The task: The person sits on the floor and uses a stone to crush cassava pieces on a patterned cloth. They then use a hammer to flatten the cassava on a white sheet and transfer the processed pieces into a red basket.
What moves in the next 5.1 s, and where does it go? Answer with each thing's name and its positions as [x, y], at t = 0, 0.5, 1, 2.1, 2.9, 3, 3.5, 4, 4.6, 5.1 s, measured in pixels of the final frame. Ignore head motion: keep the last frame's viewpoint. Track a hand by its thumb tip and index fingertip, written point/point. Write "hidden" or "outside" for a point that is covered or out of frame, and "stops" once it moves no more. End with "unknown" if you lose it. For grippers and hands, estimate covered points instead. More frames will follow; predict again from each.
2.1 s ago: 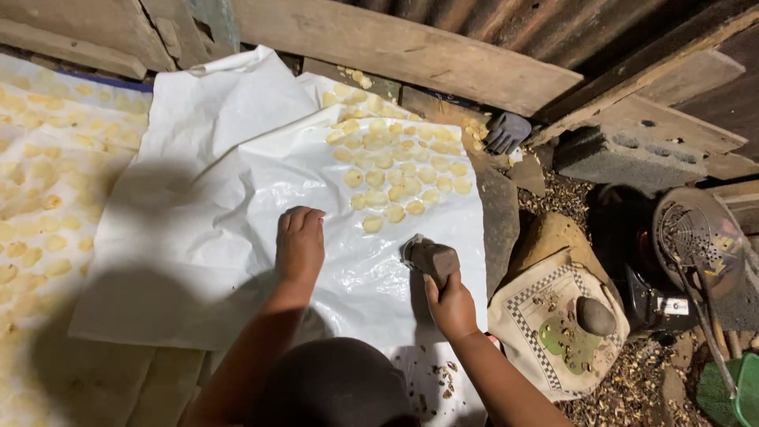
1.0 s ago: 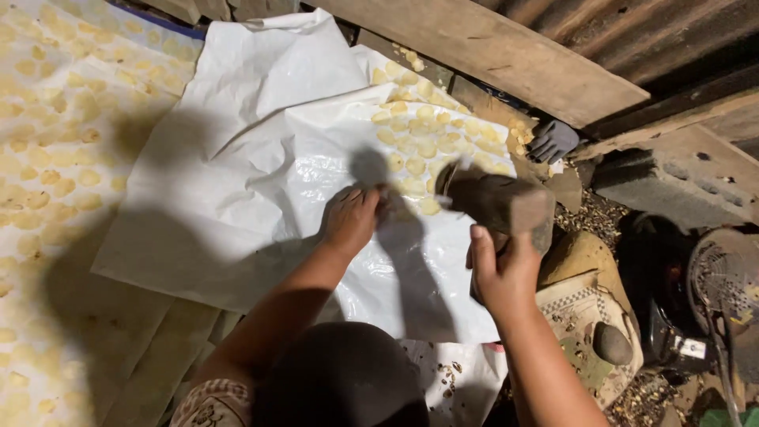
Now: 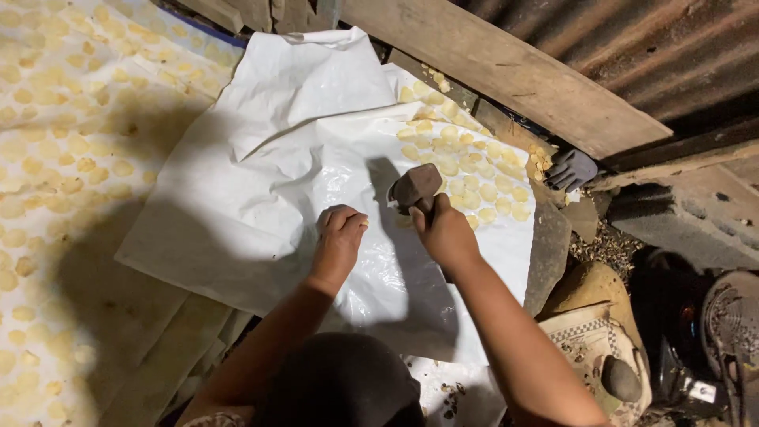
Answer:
hammer with brown handle: [420, 193] [466, 159] [410, 177] [398, 187] [476, 289] [483, 273] [490, 285] stops
white plastic sheet with yellow chips: [391, 231] [391, 231] [391, 231] [391, 231] [394, 225] [395, 212] hidden hidden [631, 335] [631, 335]
perforated metal skimmer with wooden handle: outside outside outside outside outside outside outside outside outside [757, 340]
left hand: [367, 223]/[368, 216] [397, 194]/[391, 191] [362, 214]/[367, 209] [347, 209]/[357, 188] [390, 184]/[382, 149] [381, 161]/[375, 138] unknown
right hand: [412, 214]/[433, 214] [445, 183]/[460, 188] [404, 194]/[424, 194] [395, 207]/[415, 206] [468, 304]/[483, 304] [474, 291]/[488, 292] [578, 371]/[582, 369] [573, 392]/[578, 376] outside [748, 423]/[734, 417]

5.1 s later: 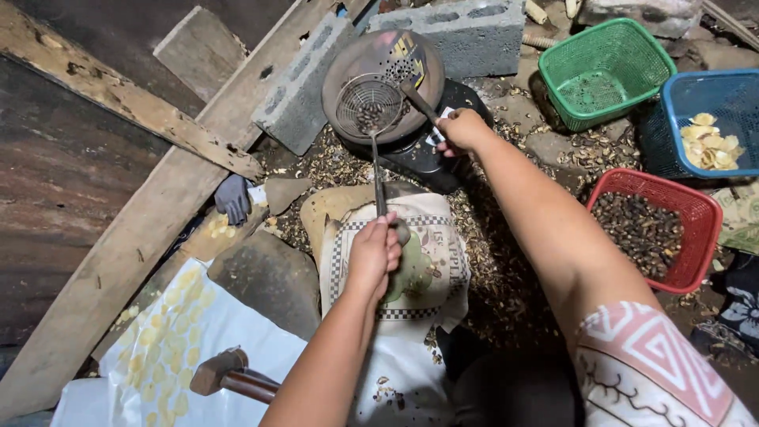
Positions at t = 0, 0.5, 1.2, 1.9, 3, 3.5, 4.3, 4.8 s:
wire spider strainer: [369, 106] [352, 96] [325, 91] [329, 96] [345, 98] [367, 98] [359, 101] [358, 102]
perforated metal skimmer with wooden handle: [400, 62] [405, 69] [381, 102] [385, 60] [405, 69] stops
left hand: [379, 218]/[394, 214] [332, 244]/[354, 233] [297, 254]/[323, 240] [300, 255]/[325, 242] [337, 232]/[357, 224] [392, 228]/[404, 239] [411, 318]/[411, 307] [371, 287]/[355, 271]
right hand: [440, 124]/[442, 126] [451, 115]/[454, 112] [431, 138]/[430, 136] [442, 129]/[436, 115] [484, 184]/[497, 184] [391, 202]/[392, 197] [425, 179]/[431, 166] [446, 170]/[436, 155]

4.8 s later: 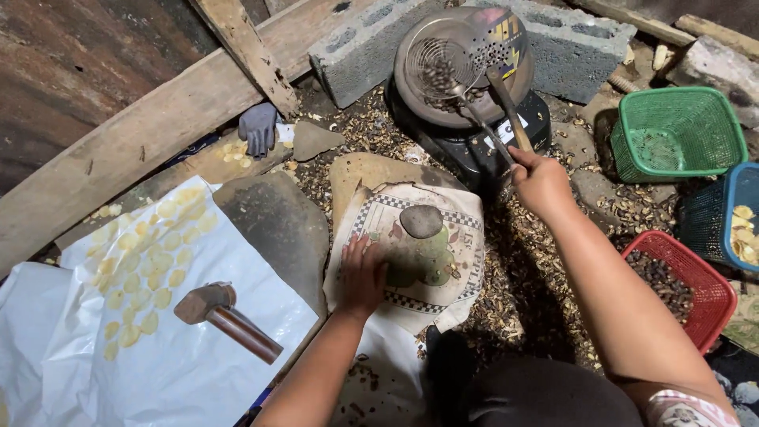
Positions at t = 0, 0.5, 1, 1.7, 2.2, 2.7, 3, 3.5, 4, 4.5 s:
wire spider strainer: [436, 69] [402, 134] [381, 149] [758, 85] [669, 117] stops
round grey stone: [421, 221] [421, 221] [421, 221] [421, 221] [421, 221] [424, 226] [406, 236] [413, 231] [409, 222] [390, 237]
left hand: [388, 263]/[378, 243] [420, 291]/[404, 254] [412, 251]/[375, 217] [407, 246]/[407, 233] [405, 246]/[398, 233] [402, 246]/[397, 238] [389, 244]/[391, 233] [399, 246]/[396, 236] [383, 243]/[379, 232] [383, 243]/[380, 233]
right hand: [512, 172]/[506, 153] [552, 220]/[536, 198] [567, 240]/[540, 213] [670, 211]/[683, 201] [468, 232]/[469, 216] [428, 239]/[428, 213] [412, 246]/[406, 222] [415, 246]/[413, 221] [412, 236]/[411, 214] [393, 248]/[387, 226]

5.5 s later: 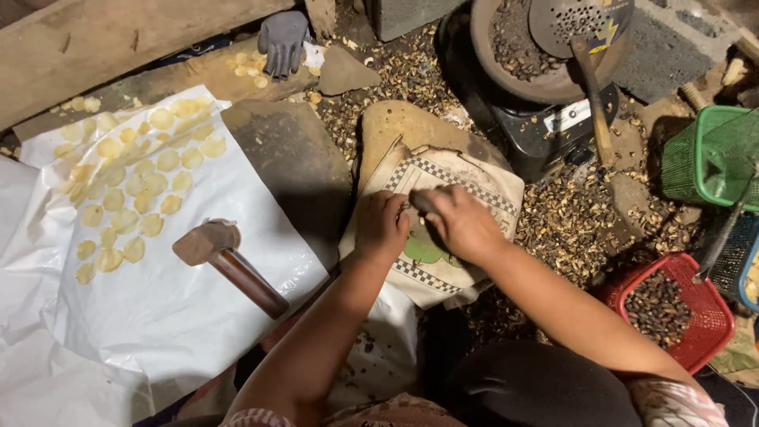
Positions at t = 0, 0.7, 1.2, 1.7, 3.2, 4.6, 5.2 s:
round grey stone: [423, 200] [414, 198] [423, 194] [417, 202] [419, 197] [417, 192] [428, 185]
left hand: [407, 212]/[405, 197] [409, 211]/[404, 196] [400, 208]/[399, 197] [401, 207]/[402, 195] [406, 213]/[401, 204] [406, 204]/[402, 187] [387, 214]/[391, 204]
right hand: [429, 215]/[425, 189] [425, 214]/[422, 186] [425, 213]/[424, 193] [426, 215]/[419, 189] [423, 214]/[416, 192] [429, 210]/[425, 183] [433, 197]/[429, 173]

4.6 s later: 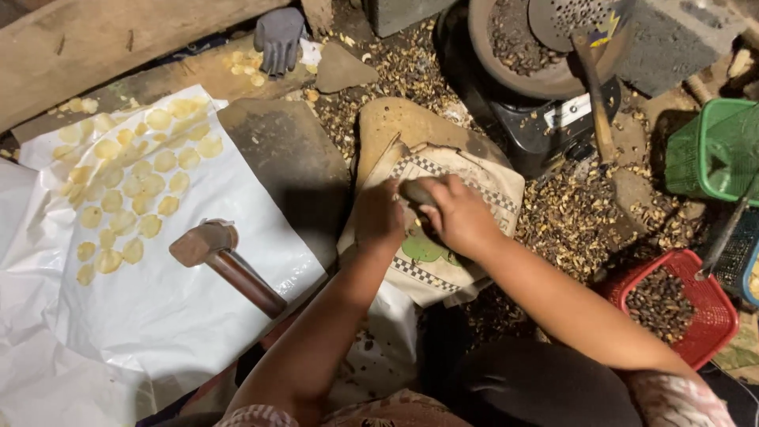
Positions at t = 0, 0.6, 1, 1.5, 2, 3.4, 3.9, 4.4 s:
round grey stone: [416, 192] [427, 186] [461, 187] [427, 176] [431, 177] [469, 185] [489, 195] [507, 219]
left hand: [405, 203]/[401, 187] [386, 214]/[390, 204] [413, 188]/[421, 175] [386, 206]/[390, 193] [396, 213]/[398, 201] [450, 274]/[436, 267] [446, 295]/[441, 283] [415, 347]/[429, 337]
right hand: [428, 210]/[424, 183] [432, 197]/[429, 172] [460, 200]/[465, 174] [434, 191]/[429, 166] [435, 189]/[430, 164] [464, 200]/[469, 176] [478, 207]/[482, 181] [449, 206]/[453, 202]

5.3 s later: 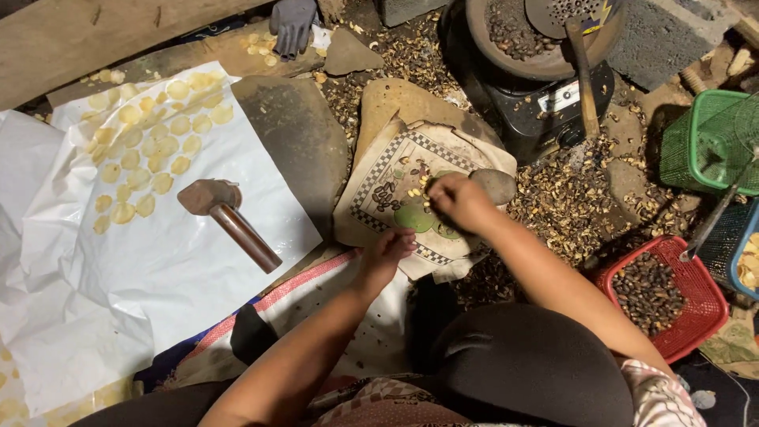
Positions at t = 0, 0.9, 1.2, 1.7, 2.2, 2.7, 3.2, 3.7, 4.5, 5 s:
handful of pale yellow kernels: [419, 191] [419, 191] [419, 191] [395, 256] [402, 252] [387, 253] [377, 227] [365, 197] [374, 220] [255, 144]
left hand: [407, 239]/[412, 233] [410, 242]/[414, 237] [395, 226]/[413, 230] [400, 227]/[411, 238] [398, 233]/[411, 236] [393, 234]/[404, 244] [411, 220]/[409, 218] [367, 180]/[375, 178] [375, 201]/[380, 200] [240, 117]/[266, 124]
right hand: [441, 199]/[436, 198] [443, 209]/[443, 202] [440, 215]/[441, 209] [437, 203]/[437, 193] [438, 224]/[439, 215] [422, 177]/[421, 173] [435, 226]/[435, 221] [417, 178]/[421, 177] [413, 193]/[406, 187] [393, 160]/[381, 147]

